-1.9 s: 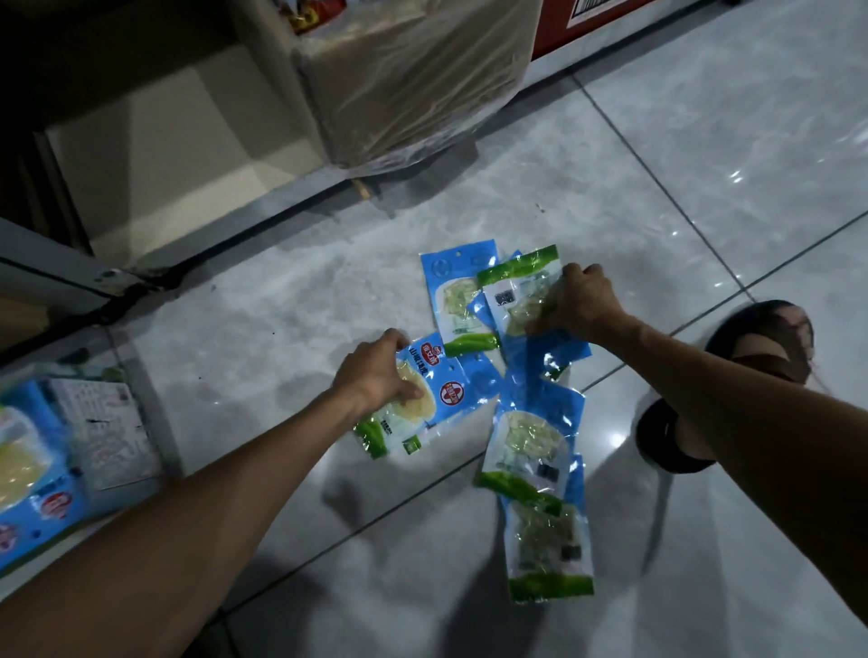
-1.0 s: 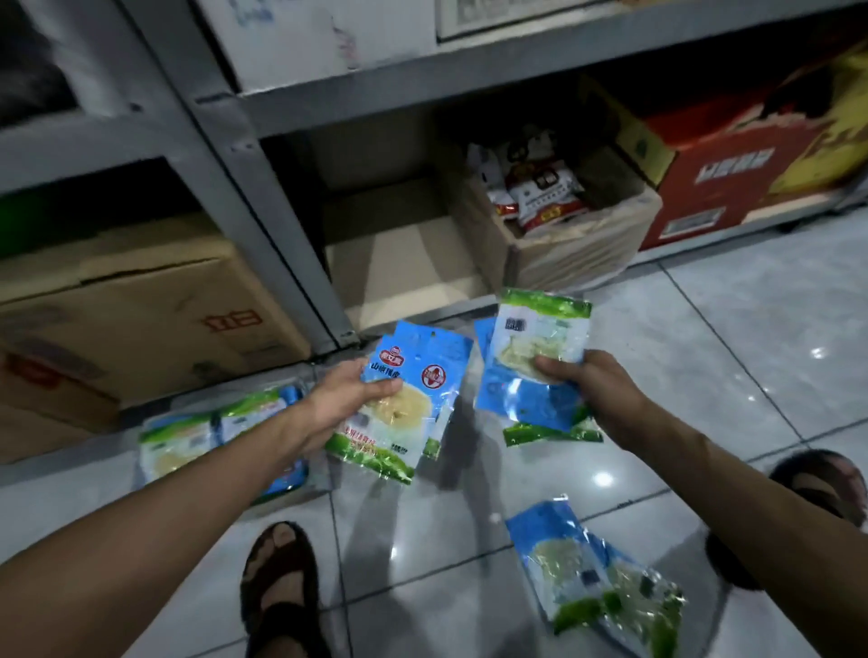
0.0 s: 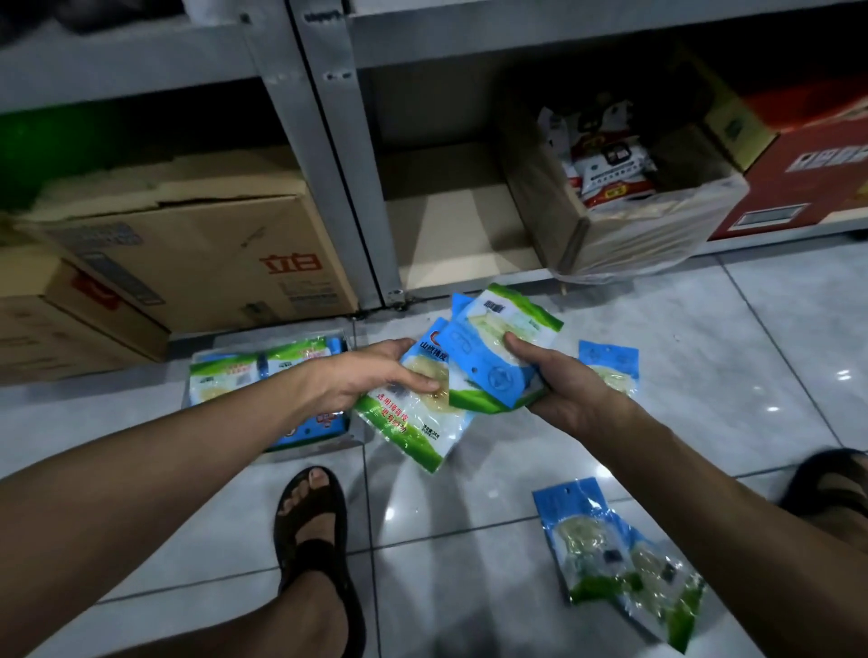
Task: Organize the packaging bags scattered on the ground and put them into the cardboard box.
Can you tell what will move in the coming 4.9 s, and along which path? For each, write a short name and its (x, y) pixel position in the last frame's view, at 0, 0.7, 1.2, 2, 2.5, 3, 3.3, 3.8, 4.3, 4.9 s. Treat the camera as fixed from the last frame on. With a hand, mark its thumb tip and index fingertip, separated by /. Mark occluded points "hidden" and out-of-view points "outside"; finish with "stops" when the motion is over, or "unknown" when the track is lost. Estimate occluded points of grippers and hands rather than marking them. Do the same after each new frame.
bunch of blue-green snack bags, front side up: (419, 400) (197, 388) (220, 398) (226, 401) (237, 399) (221, 395) stops
bunch of blue-green snack bags, back side up: (499, 349) (329, 375) (310, 384) (306, 389) (309, 394) (308, 387) (300, 382) stops
blue-green snack bag: (585, 540) (585, 540) (585, 540) (585, 540) (585, 540) (585, 540) (585, 540) (585, 540) (559, 549) (501, 408)
blue-green snack bag: (659, 581) (659, 581) (659, 581) (659, 581) (659, 581) (659, 581) (659, 581) (667, 583) (651, 587) (615, 391)
left hand: (435, 392)/(441, 358) (186, 385)/(189, 375) (214, 391)/(202, 384) (251, 388)/(233, 360) (259, 388)/(247, 366) (282, 366)/(264, 338) (407, 375)/(408, 345) (560, 442)/(556, 404) (569, 530)/(604, 484) (523, 402)/(518, 390)
right hand: (501, 340)/(491, 335) (321, 378)/(326, 366) (312, 385)/(322, 337) (277, 410)/(287, 359) (276, 413)/(286, 366) (319, 384)/(313, 355) (457, 380)/(440, 371) (636, 571)/(636, 509) (634, 554)/(631, 529) (620, 383)/(626, 381)

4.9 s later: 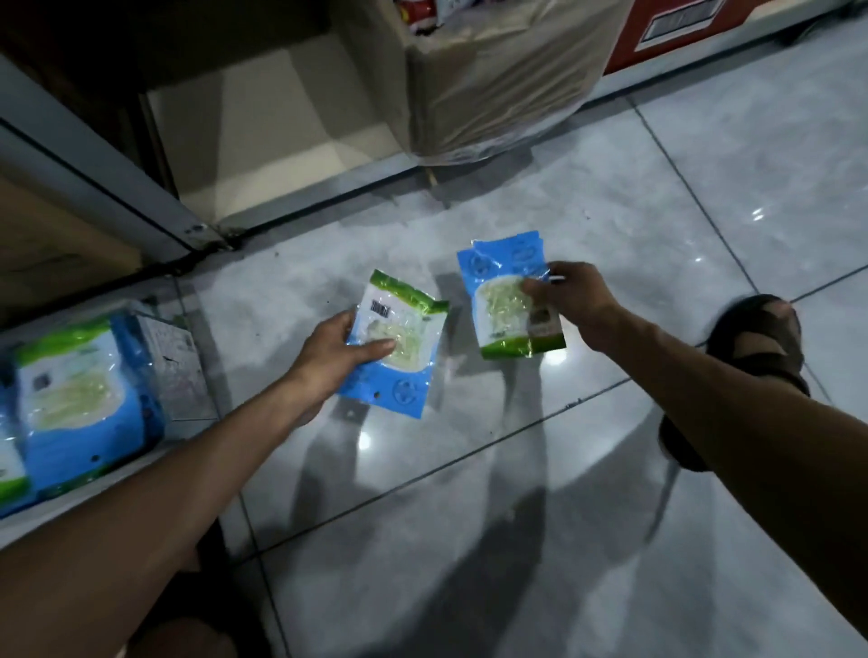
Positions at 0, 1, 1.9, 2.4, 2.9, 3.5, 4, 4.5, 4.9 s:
blue-green snack bag: (397, 343) (302, 332) (17, 472) outside outside outside outside outside (3, 434)
blue-green snack bag: (513, 301) (422, 294) hidden hidden hidden hidden hidden hidden hidden
blue-green snack bag: (513, 278) (460, 277) (100, 362) (130, 346) (80, 350) (136, 377) (143, 378) (156, 383) (159, 383)
left hand: (395, 345)/(385, 330) (293, 336)/(258, 283) outside/(38, 386) outside/(17, 394) outside outside outside outside (19, 411)/outside
right hand: (519, 288)/(528, 283) (428, 292)/(443, 274) outside (66, 373)/outside outside (61, 385)/(48, 342) (26, 419)/(31, 351) (52, 428)/(53, 363) (57, 433)/(51, 369)

